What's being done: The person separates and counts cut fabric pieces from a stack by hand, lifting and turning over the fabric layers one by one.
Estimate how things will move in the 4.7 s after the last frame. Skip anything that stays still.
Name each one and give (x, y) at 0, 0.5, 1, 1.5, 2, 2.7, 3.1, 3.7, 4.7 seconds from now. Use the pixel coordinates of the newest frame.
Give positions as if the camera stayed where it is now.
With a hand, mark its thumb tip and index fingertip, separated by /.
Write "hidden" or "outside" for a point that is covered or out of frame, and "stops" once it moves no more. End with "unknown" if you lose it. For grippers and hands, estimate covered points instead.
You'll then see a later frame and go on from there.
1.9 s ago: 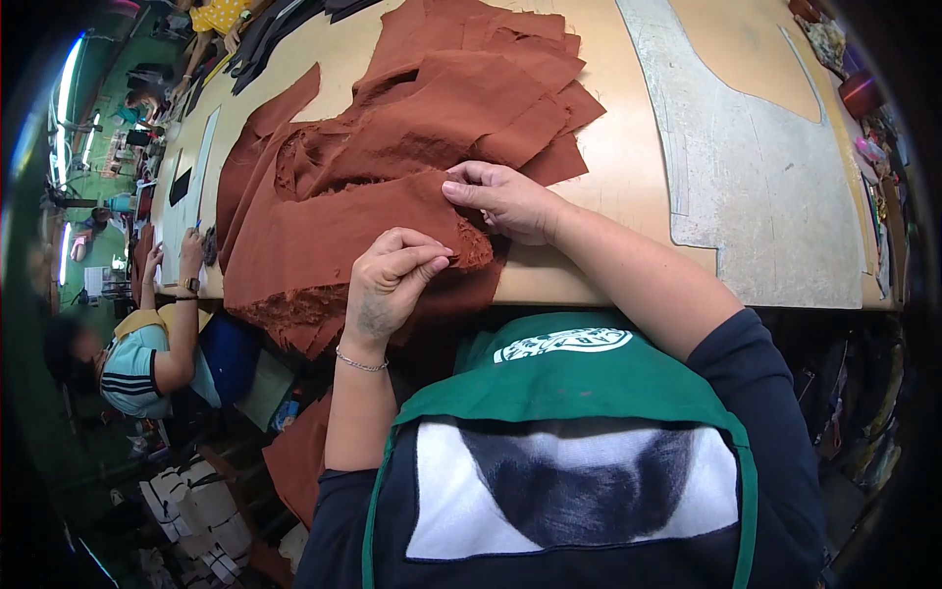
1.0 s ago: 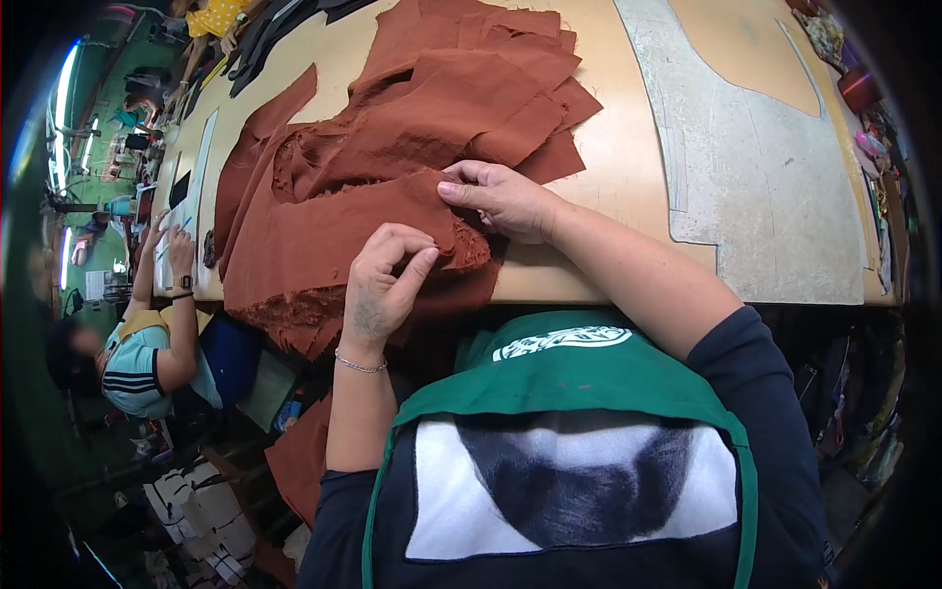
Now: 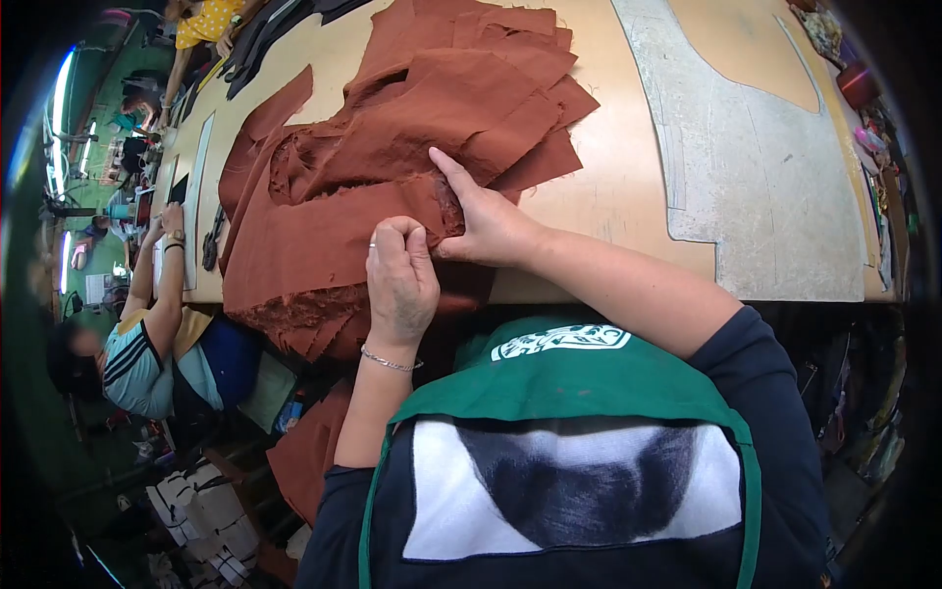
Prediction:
stack of rust-brown fabric pieces: (333, 233) (329, 237) (315, 248) (308, 260) (304, 208) (323, 242) stops
left hand: (416, 231)/(412, 231) (164, 162)/(152, 152) (151, 183)/(151, 184) (167, 130)/(152, 122) (404, 231)/(382, 197) (463, 260)/(427, 259) (439, 246)/(429, 255) (428, 257)/(429, 257) (446, 270)/(431, 254)
right hand: (443, 245)/(439, 154) (434, 234)/(431, 174) (439, 240)/(436, 193) (465, 262)/(436, 218) (434, 187)/(422, 189) (436, 197)/(429, 203) (434, 207)/(431, 202) (432, 212)/(431, 203) (433, 257)/(439, 168)

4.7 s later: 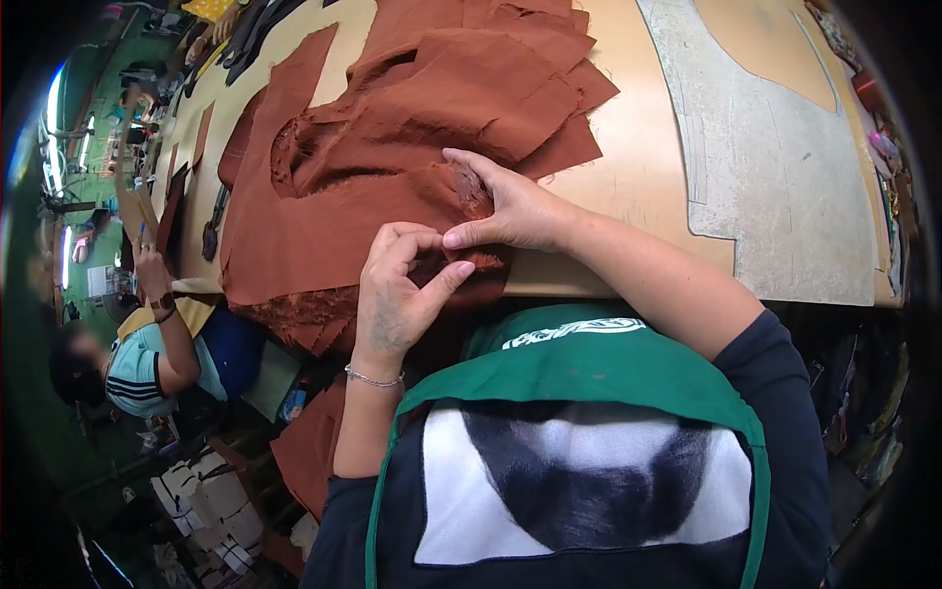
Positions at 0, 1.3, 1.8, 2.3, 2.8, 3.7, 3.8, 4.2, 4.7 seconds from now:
stack of rust-brown fabric pieces: (333, 233) (333, 254) (336, 231) (349, 236) (342, 232) (346, 229) stops
left hand: (460, 262)/(443, 246) (65, 144)/(64, 152) (491, 253)/(456, 239) (469, 263)/(461, 265) (434, 241)/(434, 248) (444, 258)/(446, 244) (444, 259)/(448, 245) (443, 252)/(449, 243) (444, 248)/(437, 243)
right hand: (446, 249)/(451, 153) (454, 247)/(449, 186) (454, 185)/(444, 194) (452, 193)/(442, 192) (460, 258)/(452, 155) (462, 247)/(452, 150) (463, 247)/(451, 149) (465, 247)/(450, 149) (465, 256)/(449, 151)

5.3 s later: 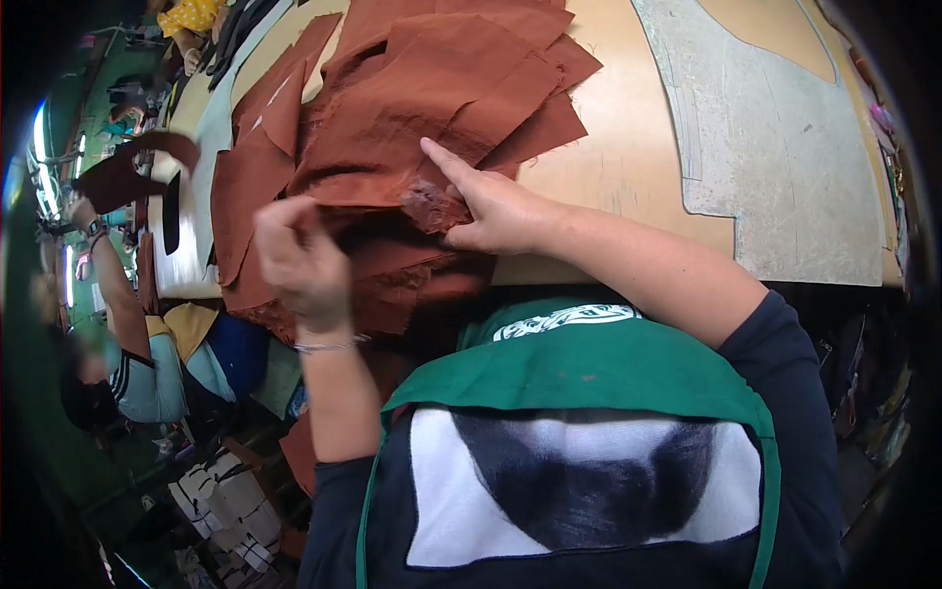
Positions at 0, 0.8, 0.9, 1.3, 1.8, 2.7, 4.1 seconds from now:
stack of rust-brown fabric pieces: (350, 214) (320, 239) (323, 241) (302, 246) (311, 249) (318, 241) (333, 240)
left hand: (310, 202)/(308, 202) (58, 164)/(57, 172) (85, 176)/(82, 181) (437, 263)/(418, 244) (465, 243)/(425, 243) (425, 233)/(420, 235) (67, 208)/(65, 209)
right hand: (447, 243)/(429, 146) (438, 236)/(422, 154) (438, 238)/(423, 160) (428, 212)/(422, 162) (432, 191)/(428, 186) (432, 190)/(427, 190) (451, 231)/(438, 191)

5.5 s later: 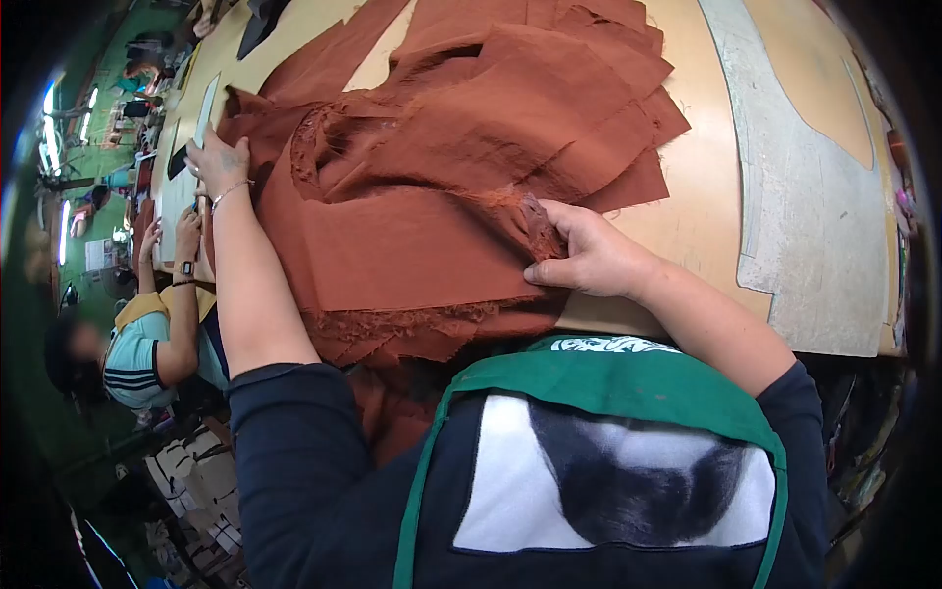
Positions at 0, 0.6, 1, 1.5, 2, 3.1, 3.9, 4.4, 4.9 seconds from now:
left hand: (231, 135)/(210, 130) (557, 313)/(520, 291) (535, 290)/(512, 294) (481, 271)/(478, 271) (108, 138)/(104, 142) (543, 295)/(521, 274) (516, 294)/(519, 277) (515, 285)/(513, 276) (513, 294)/(509, 288)
right hand: (532, 279)/(511, 220) (527, 227)/(518, 241) (528, 242)/(526, 250) (515, 275)/(516, 184) (521, 267)/(518, 210) (522, 236)/(508, 227) (524, 239)/(519, 239) (526, 239)/(527, 241) (525, 251)/(522, 239)

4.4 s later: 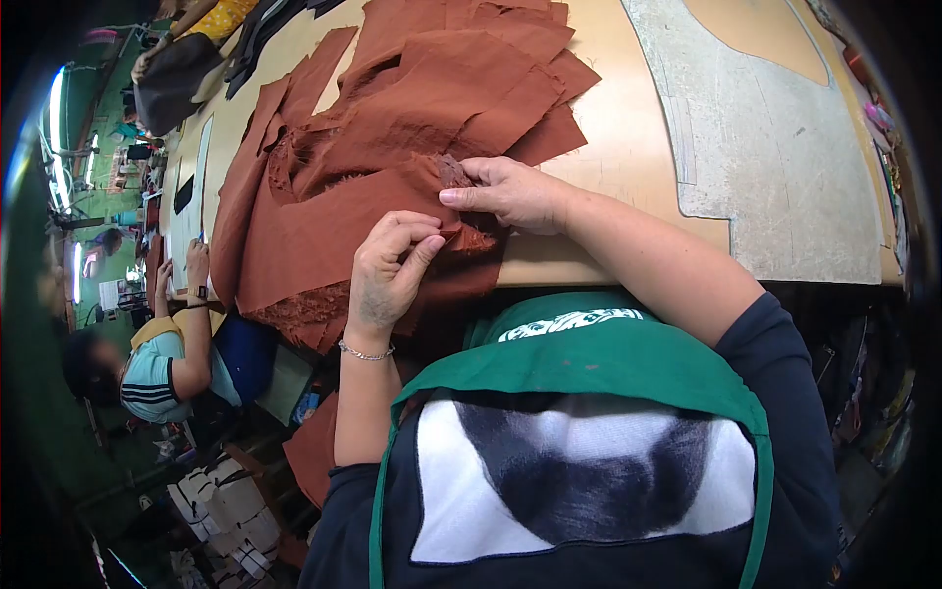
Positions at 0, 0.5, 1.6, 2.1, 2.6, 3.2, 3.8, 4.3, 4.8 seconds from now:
left hand: (439, 240)/(438, 233) (441, 249)/(436, 244) (452, 211)/(433, 229) (442, 213)/(436, 220) (431, 245)/(431, 236) (441, 253)/(438, 248) (427, 252)/(418, 253) (445, 267)/(433, 247) (446, 262)/(444, 248)
right hand: (439, 197)/(449, 203) (444, 209)/(449, 204) (454, 247)/(448, 203) (457, 251)/(447, 196) (461, 251)/(450, 203) (454, 245)/(439, 199) (465, 244)/(443, 195) stops

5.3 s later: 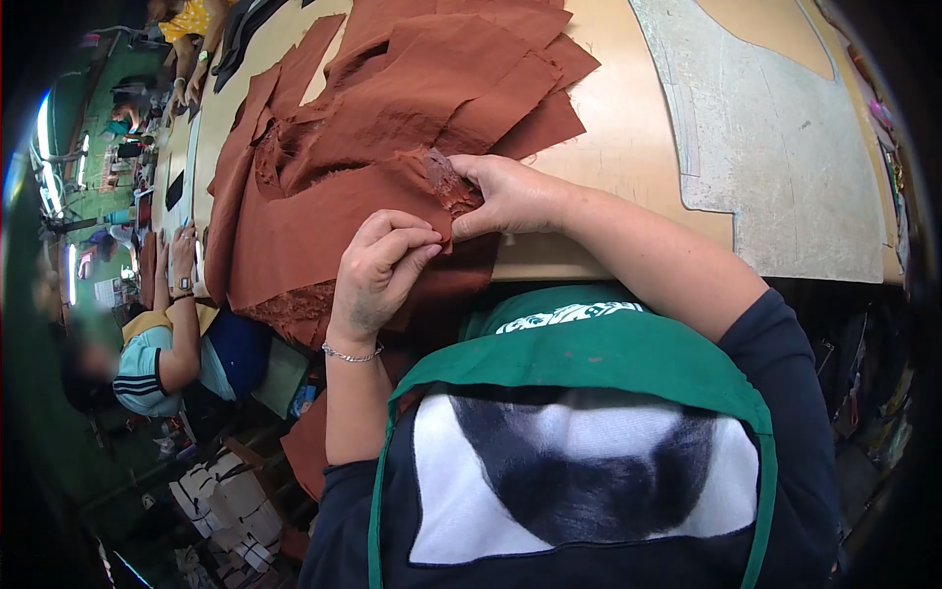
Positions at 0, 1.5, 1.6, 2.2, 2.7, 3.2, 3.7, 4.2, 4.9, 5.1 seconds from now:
stack of rust-brown fabric pieces: (318, 227) (357, 222) (347, 231) (317, 232) (338, 229) (324, 232) stops
left hand: (431, 249)/(431, 240) (334, 208)/(322, 221) (228, 204)/(219, 223) (46, 178)/(45, 183) (221, 248)/(209, 243) (474, 231)/(428, 236) (446, 220)/(428, 231) (431, 222)/(424, 231) (456, 253)/(438, 235) (447, 247)/(441, 238)
right hand: (451, 235)/(440, 192) (454, 238)/(426, 155) (453, 234)/(426, 155) (448, 230)/(431, 163) (450, 231)/(431, 169) (434, 157)/(433, 182) (435, 167)/(433, 191) (440, 226)/(429, 182) stops

